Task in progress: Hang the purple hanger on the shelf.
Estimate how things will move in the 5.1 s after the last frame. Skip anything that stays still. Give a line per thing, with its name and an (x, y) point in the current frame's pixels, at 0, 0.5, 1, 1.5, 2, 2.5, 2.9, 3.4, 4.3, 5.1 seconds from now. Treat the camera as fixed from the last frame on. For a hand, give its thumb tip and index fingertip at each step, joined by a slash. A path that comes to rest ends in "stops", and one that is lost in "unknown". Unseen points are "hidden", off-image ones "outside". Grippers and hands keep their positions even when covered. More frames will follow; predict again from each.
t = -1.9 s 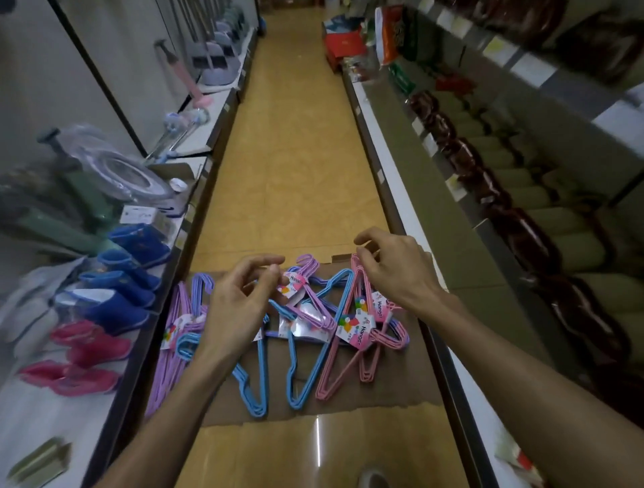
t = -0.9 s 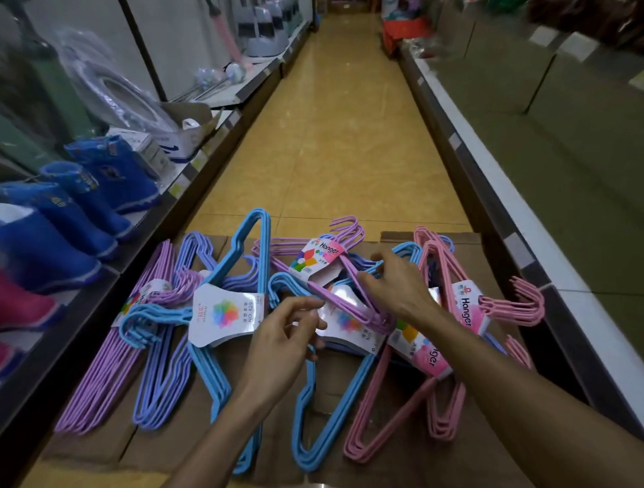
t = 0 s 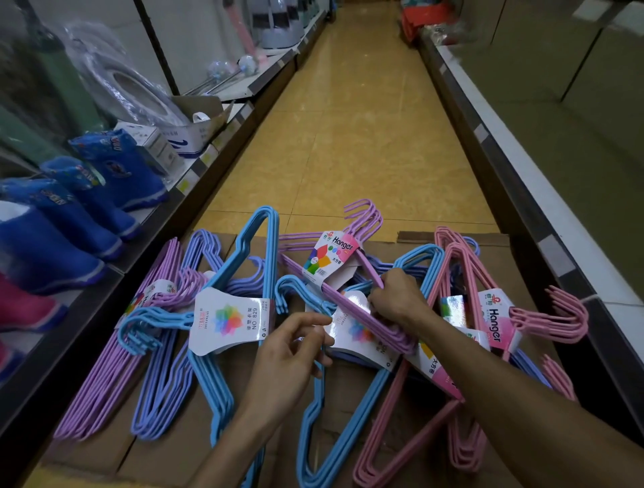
purple hanger bundle: (335, 260) (372, 226) (341, 212) (277, 238) (217, 200) outside hidden hidden hidden hidden
left hand: (316, 330)/(333, 323) (319, 298)/(331, 291) (267, 201)/(283, 211) (156, 199)/(184, 226) (63, 177)/(62, 195) unknown
right hand: (378, 295)/(377, 299) (421, 273)/(414, 281) (407, 278)/(395, 274) (357, 290)/(346, 276) (319, 244)/(313, 237) unknown

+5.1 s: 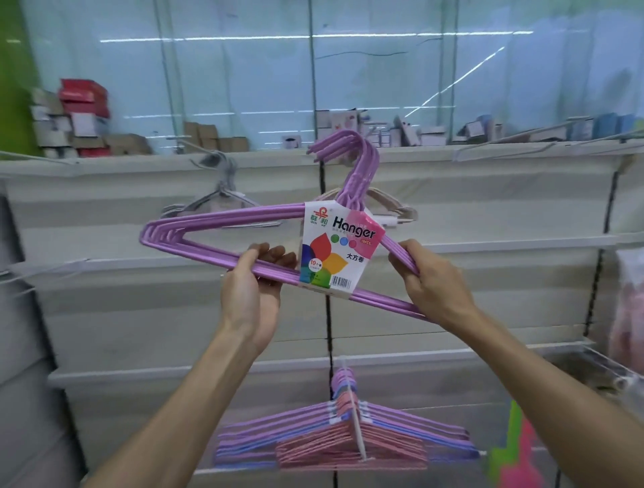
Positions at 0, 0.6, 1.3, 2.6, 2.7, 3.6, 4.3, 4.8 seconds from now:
purple hanger bundle: (337, 247) (175, 253) (46, 209) (21, 198) (19, 200) (50, 215) (26, 216) (26, 216)
left hand: (262, 246)/(270, 246) (79, 265)/(99, 269) outside outside/(12, 222) outside/(12, 227) (9, 233)/(20, 238) (9, 219)/(20, 220) (84, 235)/(94, 233)
right hand: (393, 257)/(394, 257) (248, 253)/(254, 254) (120, 207)/(128, 208) (71, 177)/(83, 181) (69, 181)/(81, 186) (105, 204)/(103, 201) (75, 223)/(86, 211) (129, 270)/(142, 268)

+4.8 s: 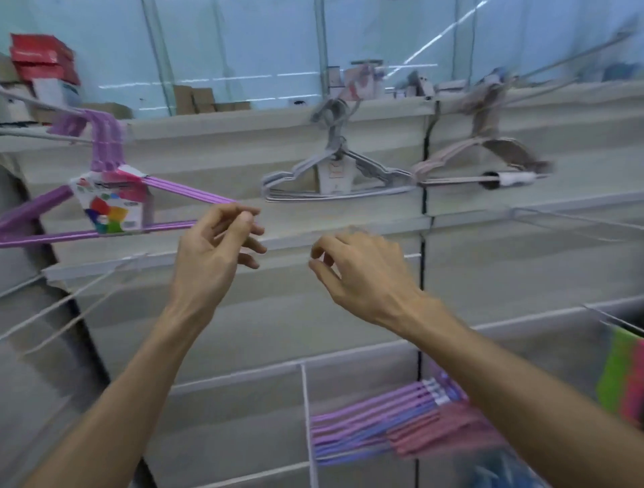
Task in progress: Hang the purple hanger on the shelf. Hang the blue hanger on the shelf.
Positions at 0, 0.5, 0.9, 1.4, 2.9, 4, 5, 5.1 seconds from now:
left hand: (246, 216)/(258, 212) (526, 259)/(543, 258) outside outside outside outside outside outside
right hand: (310, 261)/(316, 257) (559, 355)/(563, 353) outside outside outside outside outside outside

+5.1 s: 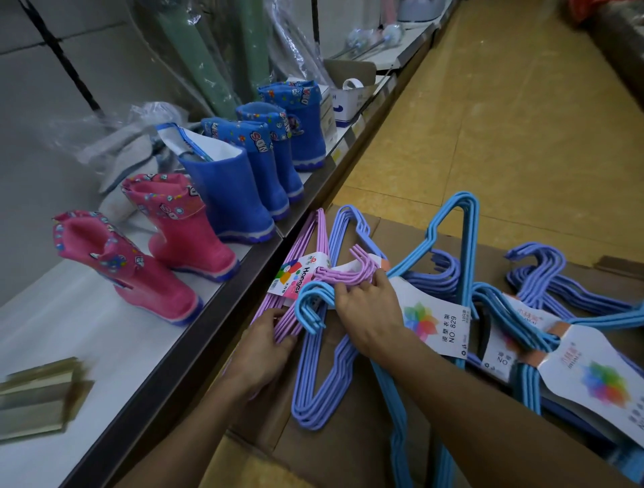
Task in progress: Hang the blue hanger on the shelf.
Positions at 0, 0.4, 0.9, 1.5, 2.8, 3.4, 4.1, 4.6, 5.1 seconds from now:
blue hanger bundle: (425, 320) (432, 311) (483, 307) (559, 357) outside (636, 372) (634, 374) (635, 375) outside
blue hanger bundle: (599, 380) (599, 380) (599, 380) (599, 380) (599, 380) (599, 380) (597, 407) (601, 409) (642, 391)
left hand: (296, 332)/(286, 306) (280, 327)/(285, 307) (382, 318)/(381, 304) (464, 329)/(452, 331) (577, 396)/(566, 418) (570, 392)/(534, 390) (584, 414)/(531, 367) (595, 418)/(527, 357) (631, 388)/(575, 330)
right hand: (359, 320)/(354, 307) (356, 281)/(344, 259) (408, 222)/(402, 195) (492, 237)/(501, 213) outside outside (630, 327)/(587, 304) (610, 319)/(595, 313) outside

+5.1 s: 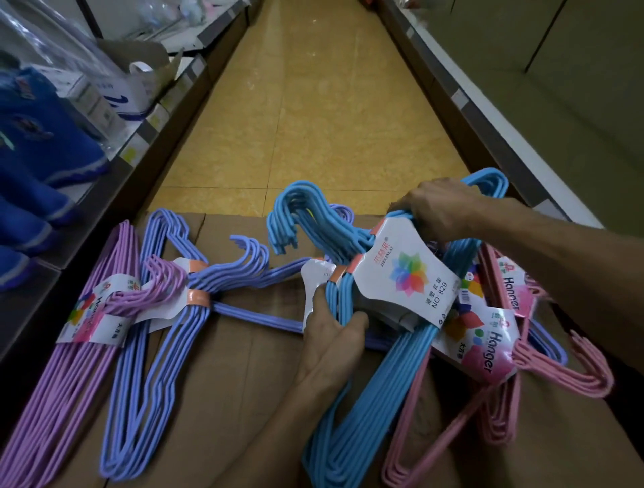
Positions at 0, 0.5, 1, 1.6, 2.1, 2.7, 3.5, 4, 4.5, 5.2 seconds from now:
blue hanger bundle: (406, 272) (434, 265) hidden hidden hidden hidden hidden hidden hidden hidden
left hand: (365, 316)/(343, 277) (341, 310)/(357, 256) unknown
right hand: (399, 233)/(387, 223) (449, 203)/(460, 190) unknown

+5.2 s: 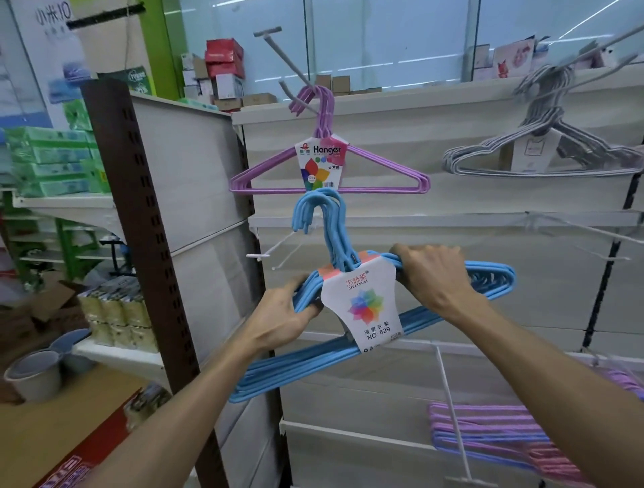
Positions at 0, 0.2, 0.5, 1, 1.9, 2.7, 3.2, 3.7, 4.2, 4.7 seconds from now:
blue hanger bundle: (364, 305) (356, 296) (342, 286) (328, 294) (315, 299) (305, 301) (300, 300) (300, 300) hidden hidden
blue hanger bundle: (349, 320) (344, 309) (333, 294) (320, 292) (316, 286) (308, 289) (316, 291) (316, 291) hidden hidden
left hand: (322, 302)/(319, 274) (319, 293)/(312, 268) (310, 284)/(304, 264) (297, 289)/(296, 271) (287, 286)/(295, 266) (286, 289)/(289, 261) (289, 283)/(294, 284) (452, 316)/(463, 310) outside unknown
right hand: (389, 261)/(398, 250) (377, 255)/(386, 244) (363, 249)/(370, 240) (356, 271)/(364, 263) (355, 296)/(354, 279) (340, 298)/(342, 269) (370, 296)/(370, 281) (554, 379)/(548, 365) outside unknown

